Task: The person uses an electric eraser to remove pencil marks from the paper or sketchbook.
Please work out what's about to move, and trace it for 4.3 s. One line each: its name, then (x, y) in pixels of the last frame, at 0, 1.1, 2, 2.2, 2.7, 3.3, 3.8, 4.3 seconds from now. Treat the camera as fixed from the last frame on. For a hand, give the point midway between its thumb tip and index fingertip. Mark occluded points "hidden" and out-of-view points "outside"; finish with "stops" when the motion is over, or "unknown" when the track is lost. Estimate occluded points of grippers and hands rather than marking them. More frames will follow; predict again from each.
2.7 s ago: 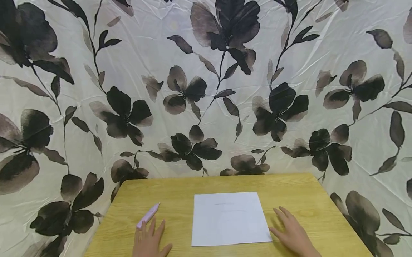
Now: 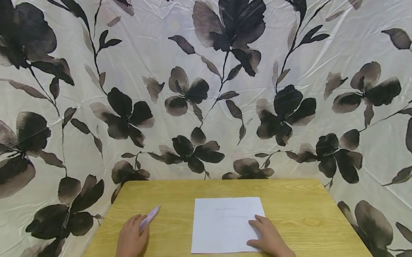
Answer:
lilac electric eraser: (149, 218) (151, 216) (175, 209) (181, 206) (195, 206) (202, 203) (205, 203) (204, 197)
left hand: (144, 219) (147, 214) (175, 205) (180, 201) (195, 202) (200, 201) (203, 200) (200, 192)

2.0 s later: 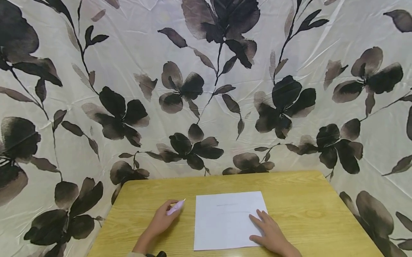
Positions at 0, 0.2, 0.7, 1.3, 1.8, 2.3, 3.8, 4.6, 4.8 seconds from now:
lilac electric eraser: (176, 208) (182, 204) (195, 203) (203, 201) (206, 200) (205, 194) stops
left hand: (175, 203) (180, 199) (195, 199) (200, 199) (203, 197) (200, 190) (202, 193) stops

